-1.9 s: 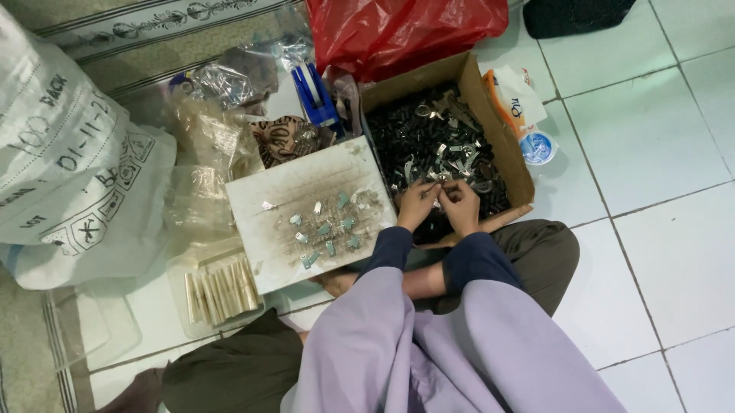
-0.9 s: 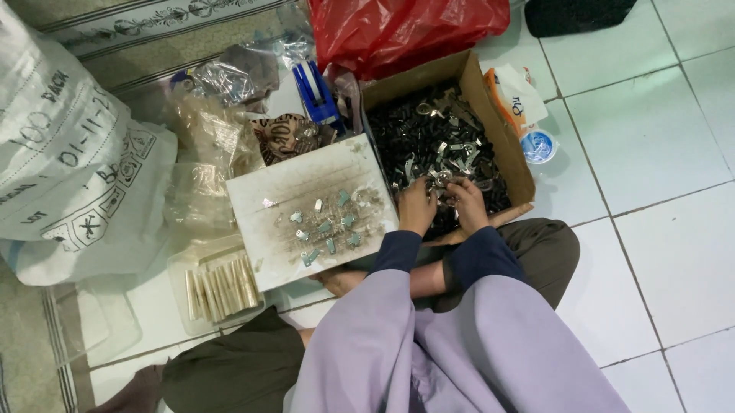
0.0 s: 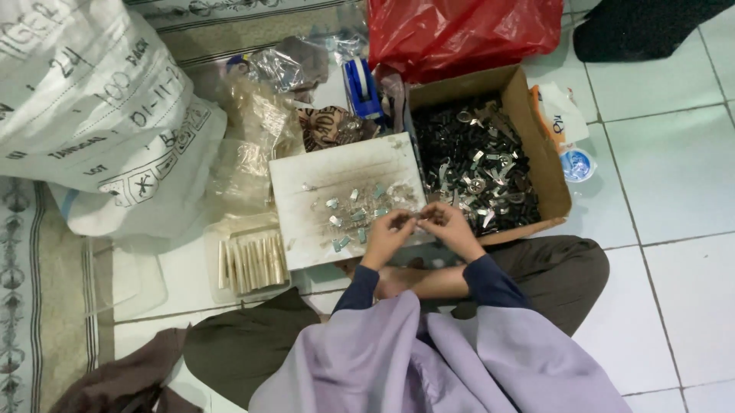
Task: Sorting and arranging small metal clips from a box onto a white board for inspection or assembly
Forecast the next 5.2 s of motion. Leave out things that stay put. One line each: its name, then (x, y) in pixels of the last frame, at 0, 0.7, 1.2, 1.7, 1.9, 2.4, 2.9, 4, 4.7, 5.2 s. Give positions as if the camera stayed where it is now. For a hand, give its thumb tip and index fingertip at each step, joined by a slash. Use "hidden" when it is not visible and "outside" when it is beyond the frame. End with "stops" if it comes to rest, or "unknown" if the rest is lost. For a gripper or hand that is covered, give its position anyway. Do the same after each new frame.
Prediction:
clear plastic bag: hidden hidden hidden (230, 193) (230, 190) (195, 220) (276, 247) (310, 262) (292, 287) (289, 271)
left hand: (417, 220)/(415, 215) (305, 236)/(301, 234) (253, 237)/(244, 229) (223, 239)/(213, 232) (235, 234)/(224, 225) (197, 237)/(184, 230) (268, 236)/(276, 256) (234, 251)/(230, 242) (348, 293)/(329, 279) (269, 275)/(278, 267)
right hand: (417, 224)/(420, 213) (310, 232)/(317, 230) (260, 226)/(258, 214) (232, 206)/(236, 195) (233, 200)/(238, 192) (217, 205)/(213, 210) (309, 246)/(315, 221) (357, 269)/(354, 263) (319, 265)/(315, 254) (313, 237)/(307, 225)

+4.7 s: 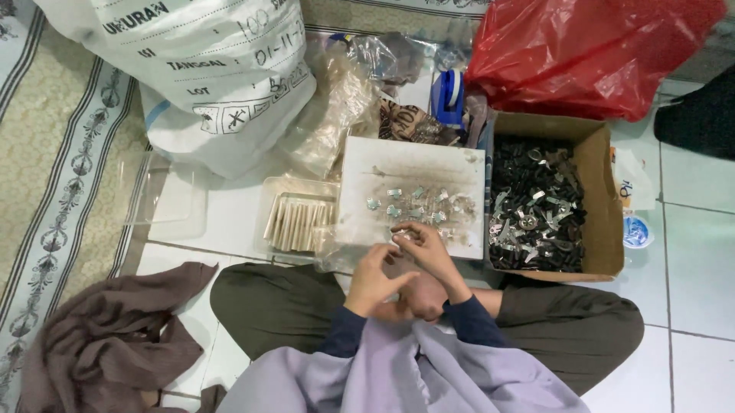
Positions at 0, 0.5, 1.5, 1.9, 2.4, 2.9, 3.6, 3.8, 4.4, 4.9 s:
clear plastic bag: (362, 252) (360, 237) (291, 185) (331, 232) (340, 228) (363, 221) (369, 218) (362, 214) (316, 184) (356, 209)
small metal clip: (373, 204) (373, 204) (373, 208) (394, 209) (392, 223) hidden hidden hidden hidden hidden
left hand: (416, 274)/(401, 256) (342, 234)/(350, 230) (316, 194)/(309, 196) (390, 216)/(385, 210) (385, 223)/(388, 215) (383, 229)/(390, 226) (404, 242)/(398, 232) (392, 230)/(384, 225) (327, 211)/(330, 205) (374, 235)/(376, 228)
right hand: (394, 240)/(392, 229) (388, 214)/(384, 201) (374, 216)/(373, 213) (403, 214)/(408, 197) (393, 231)/(390, 222) (414, 233)/(409, 224) (399, 225)/(397, 214) (392, 224)/(383, 213) (390, 239)/(388, 228) (382, 245)/(386, 235)

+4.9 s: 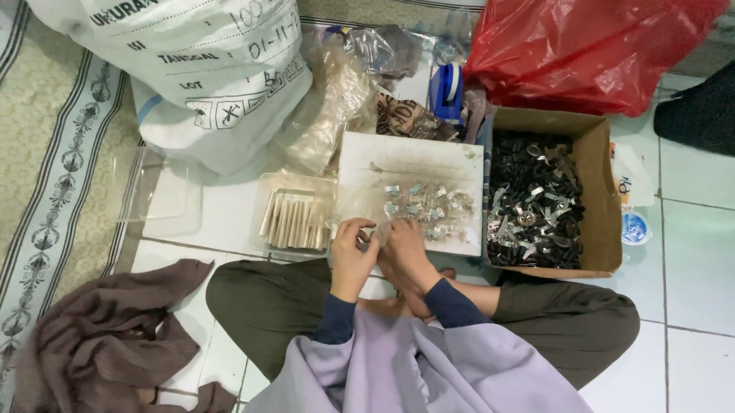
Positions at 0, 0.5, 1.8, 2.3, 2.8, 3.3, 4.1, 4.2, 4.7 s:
clear plastic bag: (354, 209) (360, 207) (362, 207) (362, 206) (334, 198) (352, 200) (359, 200) (328, 194) (361, 206)
small metal clip: (388, 228) (387, 230) (381, 207) (381, 210) hidden hidden hidden hidden hidden
left hand: (372, 235)/(374, 228) (372, 237)/(370, 230) (387, 231)/(381, 224) (386, 231)/(382, 226) (339, 221)/(337, 213) (366, 221)/(360, 213) (362, 218)/(352, 209) (340, 215)/(332, 206) (374, 227)/(368, 218)
right hand: (380, 244)/(384, 233) (390, 242)/(387, 238) (396, 216)/(386, 207) (384, 213)/(392, 188) (398, 193)/(396, 182) (391, 222)/(387, 211) (414, 183)/(406, 177) (397, 191)/(394, 180) (398, 213)/(397, 204)

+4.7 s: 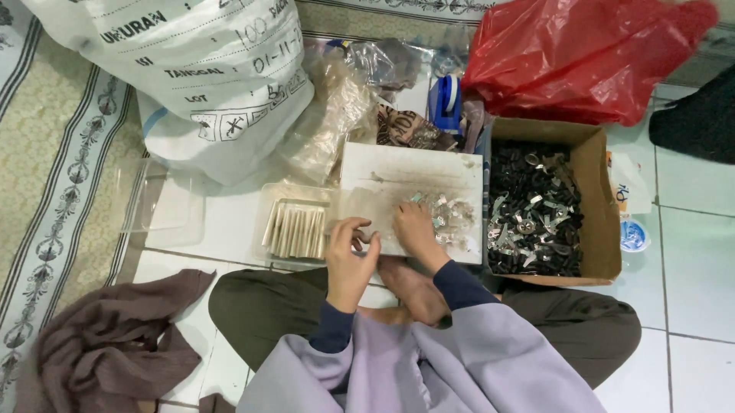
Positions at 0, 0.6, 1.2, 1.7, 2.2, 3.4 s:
clear plastic bag: (361, 213) (366, 213) (364, 211) (332, 200) (375, 212) (372, 212)
small metal clip: (416, 197) (416, 197) (416, 197) (416, 197) (412, 205) (411, 212)
left hand: (374, 235)/(367, 225) (382, 240)/(378, 230) (385, 238)/(379, 225) (346, 223)/(334, 209) (401, 236)/(393, 219) (405, 237)/(396, 219)
right hand: (397, 220)/(397, 211) (405, 228)/(400, 214) (384, 226)/(390, 207) (412, 198)/(411, 185) (408, 213)/(408, 207) (406, 218)/(419, 204)

